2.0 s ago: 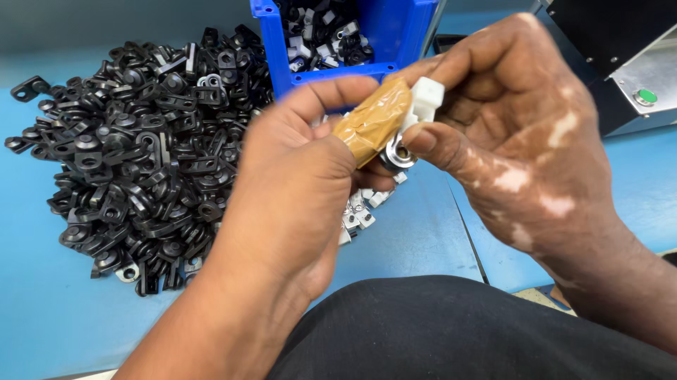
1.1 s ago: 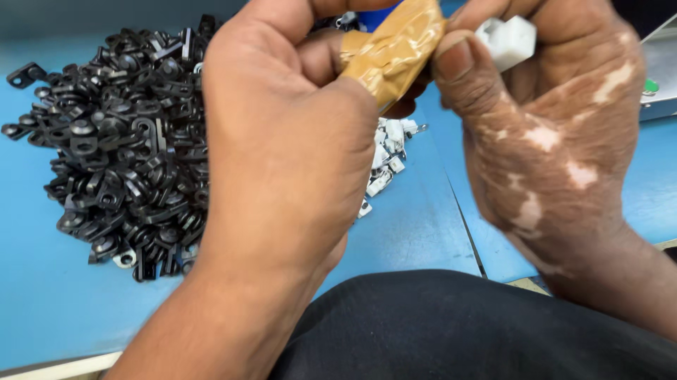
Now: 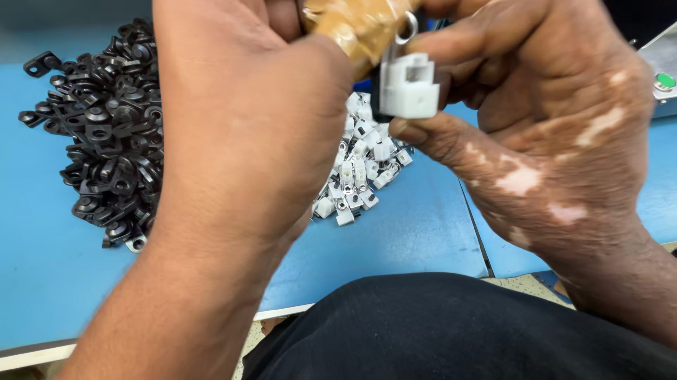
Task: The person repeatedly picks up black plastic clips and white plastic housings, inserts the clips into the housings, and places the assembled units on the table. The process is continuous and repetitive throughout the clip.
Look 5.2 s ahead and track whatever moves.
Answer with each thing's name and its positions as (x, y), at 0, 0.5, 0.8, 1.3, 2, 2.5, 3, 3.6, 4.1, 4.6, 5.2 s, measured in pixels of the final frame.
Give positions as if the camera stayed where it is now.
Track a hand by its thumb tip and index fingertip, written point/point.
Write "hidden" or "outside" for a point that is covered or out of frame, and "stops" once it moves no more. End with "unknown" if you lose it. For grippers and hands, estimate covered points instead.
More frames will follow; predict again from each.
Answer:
white plastic housing: (409, 87) (426, 85) (417, 78) hidden hidden hidden hidden hidden hidden hidden hidden
black plastic clip: (379, 95) (434, 21) (396, 60) hidden hidden hidden hidden hidden hidden hidden hidden
white plastic housing: hidden hidden hidden hidden hidden (418, 212) (396, 240) (421, 112) (450, 29) (465, 50) (471, 13)
black plastic clip: hidden hidden hidden hidden hidden (309, 169) (344, 157) (379, 117) (419, 37) (420, 80) (435, 22)
left hand: (363, 46)/(360, 15) (359, 118)/(363, 16) (355, 111)/(359, 35) (252, 159)/(237, 139) (244, 85)/(243, 73) (290, 165)/(295, 131) (314, 157)/(334, 134) (347, 123)/(382, 131) (412, 92)/(408, 21) (405, 42)/outside (381, 54)/(358, 2)
right hand: (408, 123)/(437, 50) (391, 128)/(446, 52) (396, 132)/(446, 67) (444, 94)/(453, 51) (371, 212)/(370, 194) (418, 218)/(415, 199) (403, 220)/(384, 228) (428, 124)/(428, 81) (453, 63)/(463, 21) (449, 95)/(482, 34) (482, 50)/(456, 42)

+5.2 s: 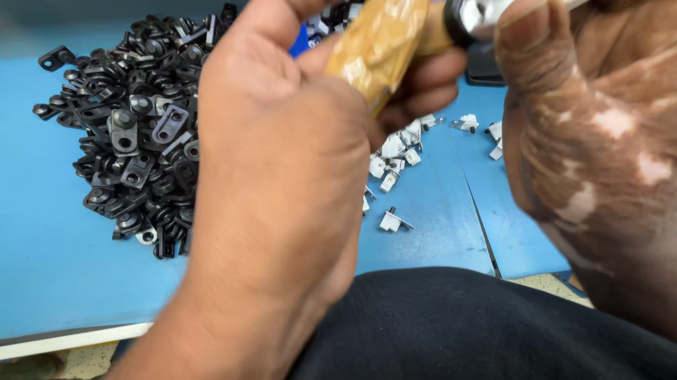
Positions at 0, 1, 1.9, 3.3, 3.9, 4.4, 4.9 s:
white plastic housing: (495, 11) (440, 73) (412, 227) hidden hidden hidden hidden
black plastic clip: (457, 21) (403, 82) (422, 219) hidden hidden hidden hidden
white plastic housing: (392, 222) (392, 222) (392, 222) (416, 108) (430, 67) (443, 95) (423, 101)
black plastic clip: hidden hidden hidden (375, 117) (411, 104) (416, 134) (418, 143)
left hand: (401, 56)/(374, 2) (427, 4)/outside (350, 166)/(336, 132) (346, 125)/(381, 137) (395, 104)/(392, 38) (389, 111)/(406, 74) (375, 140)/(400, 94)
right hand: (511, 49)/(475, 41) (422, 114)/(462, 42) (396, 209)/(399, 183) (427, 129)/(428, 90) (434, 104)/(442, 50) (423, 117)/(429, 60) (433, 116)/(439, 75)

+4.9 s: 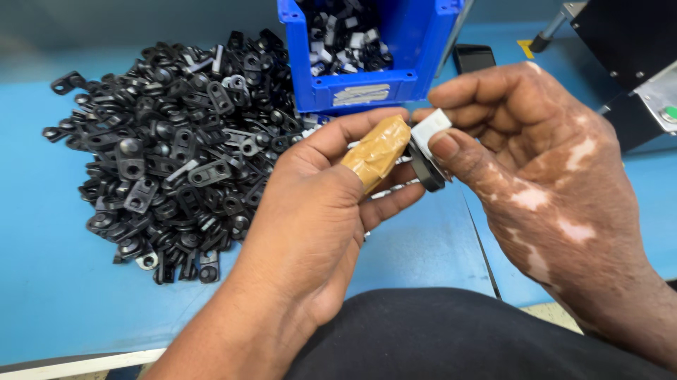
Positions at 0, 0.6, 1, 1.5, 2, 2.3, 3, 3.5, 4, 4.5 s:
white plastic housing: (431, 131) (367, 127) (353, 119) (404, 114) (491, 90) (512, 68) (442, 78) (454, 46) (468, 77) (452, 89)
black plastic clip: (424, 167) (363, 154) (357, 151) (389, 146) (445, 123) (465, 134) (405, 132) (410, 80) hidden hidden
left hand: (384, 162)/(407, 120) (340, 151)/(354, 116) (329, 174)/(338, 106) (372, 147)/(382, 101) (414, 111)/(441, 96) (463, 102)/(465, 67) (402, 84)/(399, 47) (360, 100)/(349, 36) (385, 72)/(355, 18) (386, 63)/(363, 53)
right hand: (439, 143)/(444, 105) (386, 146)/(391, 90) (373, 137)/(380, 81) (412, 132)/(422, 86) (477, 108)/(504, 65) (478, 88)/(493, 38) (423, 112)/(471, 44) (427, 80)/(482, 31) (418, 85)/(465, 44) (405, 89)/(438, 58)

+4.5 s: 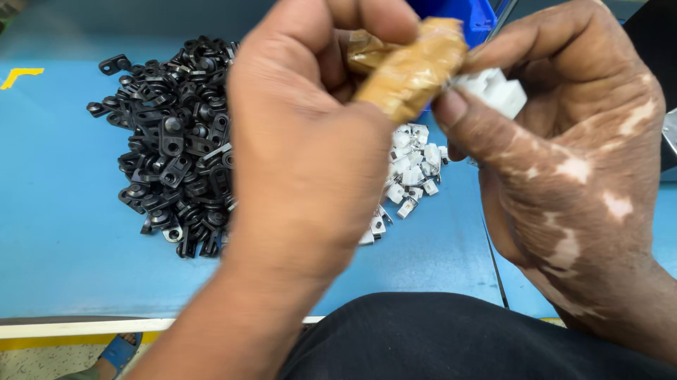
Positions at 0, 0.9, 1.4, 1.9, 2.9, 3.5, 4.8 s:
white plastic housing: (494, 93) (439, 138) (421, 170) hidden hidden hidden hidden
black plastic clip: hidden (450, 83) (411, 144) hidden hidden hidden hidden
small bunch of white housings: (533, 180) (533, 180) (533, 180) (533, 180) (406, 140) hidden hidden
white plastic housing: hidden hidden hidden hidden hidden (367, 136) (442, 148)
left hand: (417, 64)/(395, 52) (418, 100)/(413, 57) (382, 180)/(384, 118) (271, 162)/(270, 143) (270, 161)/(194, 88) (234, 142)/(237, 117) (328, 175)/(344, 165)
right hand: (436, 91)/(473, 61) (396, 171)/(456, 101) (401, 199)/(415, 156) (535, 143)/(608, 103) (395, 149)/(393, 131) (366, 152)/(364, 128) (452, 144)/(439, 132)

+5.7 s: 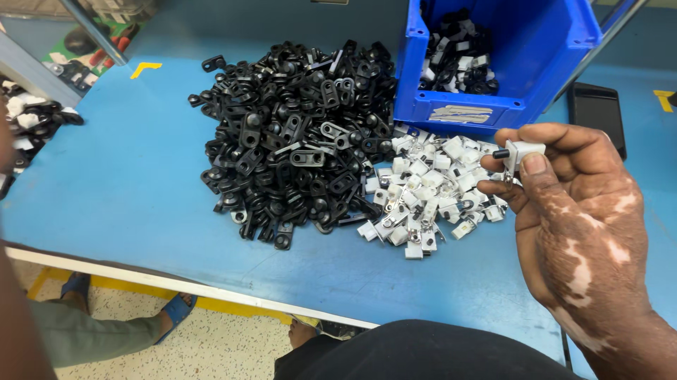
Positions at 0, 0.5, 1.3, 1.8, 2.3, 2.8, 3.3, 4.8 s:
white plastic housing: (524, 154) (529, 128) (515, 129) (502, 141) (543, 134) (601, 125) (578, 141) (605, 126)
black plastic clip: hidden hidden hidden (334, 158) (432, 139) (513, 160) (508, 133) (553, 148)
left hand: (146, 28)/outside (160, 89)/(171, 48) (205, 108)/(228, 73) (312, 178)/(320, 134) (427, 176)/(448, 122) (469, 157)/(506, 131) (476, 130)/(519, 144) (525, 122)/(517, 73)
right hand: (534, 152)/(527, 133) (539, 128)/(538, 109) (517, 128)/(511, 111) (504, 146)/(497, 130) (569, 123)/(585, 82) (596, 144)/(641, 84) (594, 154)/(624, 126) (586, 158)/(639, 107)

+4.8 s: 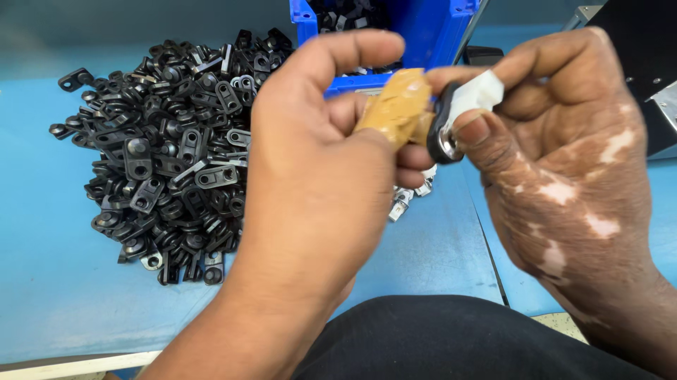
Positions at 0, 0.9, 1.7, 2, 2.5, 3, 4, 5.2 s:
white plastic housing: (476, 97) (457, 110) (487, 81) (473, 96) (445, 116) (458, 140) hidden hidden
black plastic clip: (440, 125) (410, 124) (417, 82) (427, 62) (420, 92) (458, 94) hidden hidden
black plastic clip: hidden hidden hidden hidden hidden hidden (309, 173) (392, 167)
left hand: (410, 104)/(396, 58) (380, 124)/(364, 80) (376, 108)/(372, 45) (392, 97)/(384, 41) (383, 116)/(384, 44) (423, 141)/(414, 95) (312, 205)/(310, 163) (359, 154)/(386, 144)
right hand: (466, 128)/(499, 76) (423, 135)/(481, 84) (435, 100)/(454, 64) (445, 107)/(473, 79) (429, 159)/(481, 89) (408, 179)/(479, 111) (384, 235)/(376, 217) (420, 146)/(411, 108)

